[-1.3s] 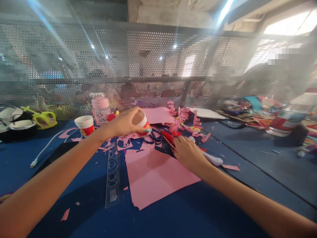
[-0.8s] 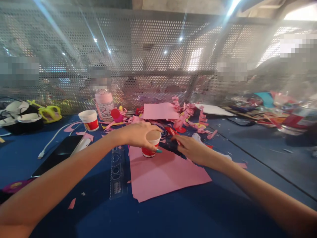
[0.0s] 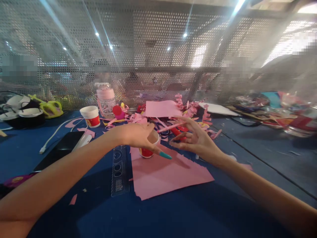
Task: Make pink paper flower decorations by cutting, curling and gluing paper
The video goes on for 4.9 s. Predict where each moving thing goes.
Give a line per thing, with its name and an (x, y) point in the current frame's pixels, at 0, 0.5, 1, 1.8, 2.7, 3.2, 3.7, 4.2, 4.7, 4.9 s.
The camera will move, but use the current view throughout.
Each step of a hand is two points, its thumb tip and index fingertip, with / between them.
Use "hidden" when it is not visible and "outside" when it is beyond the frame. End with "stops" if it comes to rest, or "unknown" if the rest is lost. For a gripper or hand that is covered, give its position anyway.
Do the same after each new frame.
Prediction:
red and white paper cup: (149, 145) (148, 145) (144, 148) hidden (145, 155) (144, 154) (144, 156) stops
large pink paper sheet: (167, 172) (167, 172) (167, 172) (166, 169) (157, 163) stops
pink pencil: (172, 126) (209, 125) (183, 152) (183, 149) (213, 163) (185, 183) (167, 192) (171, 194) (183, 180) (186, 161)
left hand: (160, 152)/(154, 130) (167, 150)/(160, 130) (164, 141)/(152, 137) unknown
right hand: (176, 144)/(178, 119) (191, 123)/(187, 134) (178, 145)/(174, 143) (176, 141)/(171, 140) (187, 145)/(178, 161) (163, 172)/(158, 181) (149, 175)/(147, 183) (145, 170)/(149, 183) (157, 165)/(159, 177) (163, 151)/(165, 168)

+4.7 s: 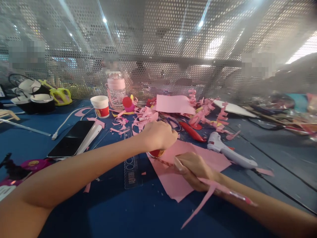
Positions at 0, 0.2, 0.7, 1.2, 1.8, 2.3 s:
pink pencil: (211, 184) (210, 164) (201, 143) (199, 137) (199, 133) (200, 134)
right hand: (179, 165)/(178, 177) (183, 150)/(182, 167) (184, 133)/(185, 149) (183, 127)/(184, 145) (183, 123)/(186, 139) (184, 123)/(186, 141)

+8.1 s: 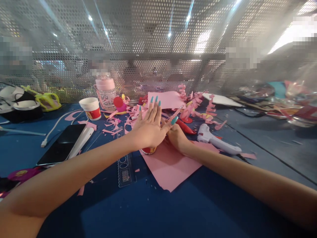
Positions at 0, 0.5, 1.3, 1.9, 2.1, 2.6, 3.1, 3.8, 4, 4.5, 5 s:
pink pencil: (176, 114) (181, 119) (188, 130) (144, 208) (125, 198) (125, 184) (117, 186) (129, 193) (140, 195) (177, 198) (152, 189)
left hand: (169, 123)/(161, 107) (169, 122)/(160, 106) (171, 122)/(160, 107) (170, 121)/(159, 109) (173, 119)/(158, 109) stops
right hand: (159, 122)/(160, 128) (164, 125)/(167, 132) (171, 133)/(170, 142) (136, 196)/(142, 189) (128, 175)/(130, 174) (133, 164)/(130, 162) (132, 164)/(125, 159) (132, 174)/(133, 174) (141, 177)/(141, 177) (159, 184)/(158, 184) (139, 169)/(143, 171)

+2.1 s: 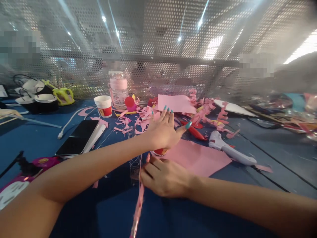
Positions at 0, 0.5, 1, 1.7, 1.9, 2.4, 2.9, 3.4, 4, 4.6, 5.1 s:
pink pencil: (140, 197) (135, 183) (129, 184) (142, 192) (153, 196) (196, 203) (167, 190) (162, 188) (165, 192) (207, 188) (215, 161)
right hand: (143, 175)/(143, 174) (144, 165)/(141, 162) (144, 165)/(137, 158) (145, 174)/(146, 175) (154, 178)/(154, 178) (176, 187)/(174, 187) (155, 170)/(156, 172) (153, 172)/(157, 177) (156, 176)/(160, 179) (176, 172)/(180, 181) (184, 157)/(187, 167)

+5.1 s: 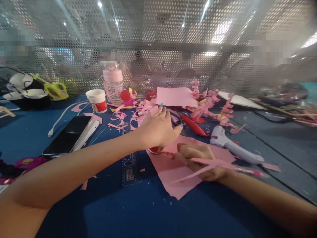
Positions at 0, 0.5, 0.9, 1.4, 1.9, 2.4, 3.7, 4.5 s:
red and white paper cup: (156, 149) (154, 137) (135, 112) (116, 124) stops
large pink paper sheet: (181, 167) (181, 167) (181, 167) (185, 164) (180, 97) hidden (202, 99) (142, 88)
pink pencil: (215, 163) (204, 125) (226, 127) (278, 161) (228, 144) (212, 148) stops
left hand: (180, 125)/(168, 112) (171, 126)/(167, 111) (166, 107)/(160, 95) (168, 156)/(172, 129) (159, 94)/(155, 98) unknown
right hand: (180, 156)/(184, 166) (196, 123)/(193, 131) (203, 124)/(195, 131) (216, 132)/(200, 130) (209, 126)/(202, 116) (208, 130)/(198, 115) (216, 120)/(206, 116) (189, 139)/(188, 140)

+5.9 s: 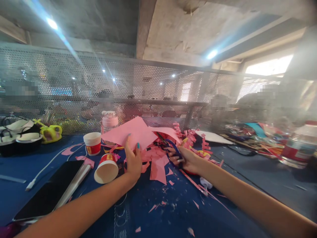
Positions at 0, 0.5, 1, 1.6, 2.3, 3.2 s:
large pink paper sheet: (130, 134) (131, 133) (148, 141) (170, 153) (171, 155) (141, 120)
blue-handled scissors: (172, 149) (198, 169) (204, 165) (220, 168) (218, 168) (220, 170)
right hand: (168, 146)/(171, 156) (187, 149)/(179, 170) (196, 145)/(185, 165) (195, 149)/(187, 173) (194, 149)/(183, 170) (201, 159)/(185, 170)

